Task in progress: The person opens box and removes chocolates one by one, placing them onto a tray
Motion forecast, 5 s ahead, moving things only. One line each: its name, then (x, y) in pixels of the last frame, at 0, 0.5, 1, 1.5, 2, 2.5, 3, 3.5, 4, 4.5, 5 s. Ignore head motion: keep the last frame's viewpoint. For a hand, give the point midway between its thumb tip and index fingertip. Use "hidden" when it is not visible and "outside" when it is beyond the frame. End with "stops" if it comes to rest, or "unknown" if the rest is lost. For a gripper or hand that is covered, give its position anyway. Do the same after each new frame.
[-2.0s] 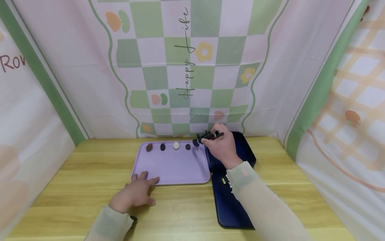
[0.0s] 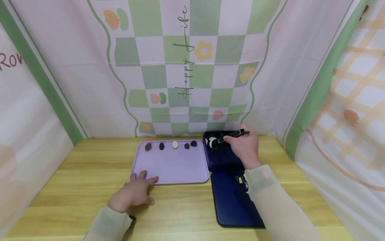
black kitchen tongs: (230, 137) (232, 137) (240, 135) (219, 133) (178, 146) (169, 147) (174, 142) (230, 125) (229, 136) (231, 136) (234, 136)
right hand: (239, 138) (239, 138) (248, 134) (230, 131) (189, 145) (177, 146) (186, 142) (237, 125) (238, 136) (240, 137) (244, 134)

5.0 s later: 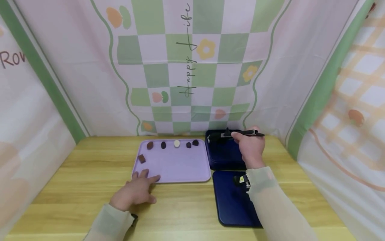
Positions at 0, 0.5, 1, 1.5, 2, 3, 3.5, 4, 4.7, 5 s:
black kitchen tongs: (236, 135) (223, 134) (188, 143) (176, 146) (177, 144) (245, 133) (246, 136) (249, 137) (239, 135) (217, 138)
oval dark chocolate: (221, 141) (221, 141) (221, 141) (221, 141) (221, 141) (221, 141) (220, 141) (220, 141) (202, 136) (183, 142)
right hand: (247, 134) (234, 133) (200, 143) (188, 145) (188, 144) (254, 132) (256, 134) (259, 134) (250, 131) (229, 135)

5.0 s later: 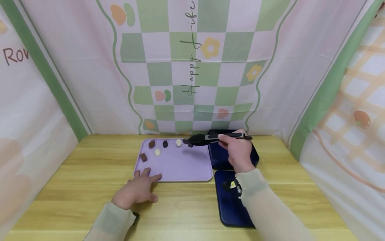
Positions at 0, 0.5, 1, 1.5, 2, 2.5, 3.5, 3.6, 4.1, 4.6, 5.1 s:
black kitchen tongs: (220, 138) (201, 142) (201, 141) (224, 131) (235, 132) (233, 133) (220, 131) (215, 133) (201, 142) (206, 139) (241, 129)
oval dark chocolate: (186, 141) (172, 147) (170, 151) stops
oval white chocolate: (215, 138) (215, 138) (215, 138) (215, 138) (215, 138) (216, 138) hidden hidden (183, 150) stops
right hand: (232, 135) (212, 140) (212, 139) (236, 130) (245, 131) (243, 133) (230, 130) (225, 132) (210, 142) (217, 138) (251, 129)

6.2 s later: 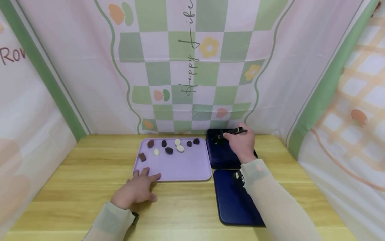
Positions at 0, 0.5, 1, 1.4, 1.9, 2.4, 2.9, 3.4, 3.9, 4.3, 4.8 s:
black kitchen tongs: (229, 134) (232, 133) (228, 130) (210, 138) (208, 141) (217, 136) (244, 131) (242, 132) (245, 130) (215, 133) (182, 150)
small white chocolate: (215, 142) (218, 141) (209, 144) (201, 147) (192, 151) stops
oval brown chocolate: (227, 137) (227, 137) (227, 137) (227, 137) (227, 137) (227, 137) (227, 137) (228, 137) (206, 144) (188, 150) (163, 158)
right hand: (237, 134) (241, 133) (236, 130) (220, 138) (216, 141) (227, 135) (253, 131) (250, 134) (253, 130) (224, 133) (190, 152)

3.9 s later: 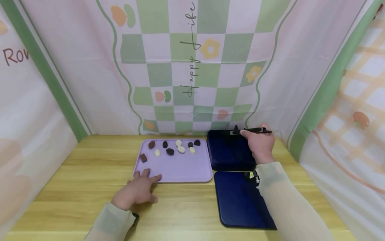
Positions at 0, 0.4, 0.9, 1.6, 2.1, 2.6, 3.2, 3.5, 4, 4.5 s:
black kitchen tongs: (247, 131) (216, 134) (183, 151) (184, 150) (275, 135) (292, 157) (289, 164) (287, 170) (284, 171) (280, 167)
oval brown chocolate: (207, 145) (189, 151) (164, 159) stops
right hand: (254, 132) (225, 134) (191, 153) (198, 146) (287, 132) (305, 153) (306, 168) (301, 181) (299, 186) unknown

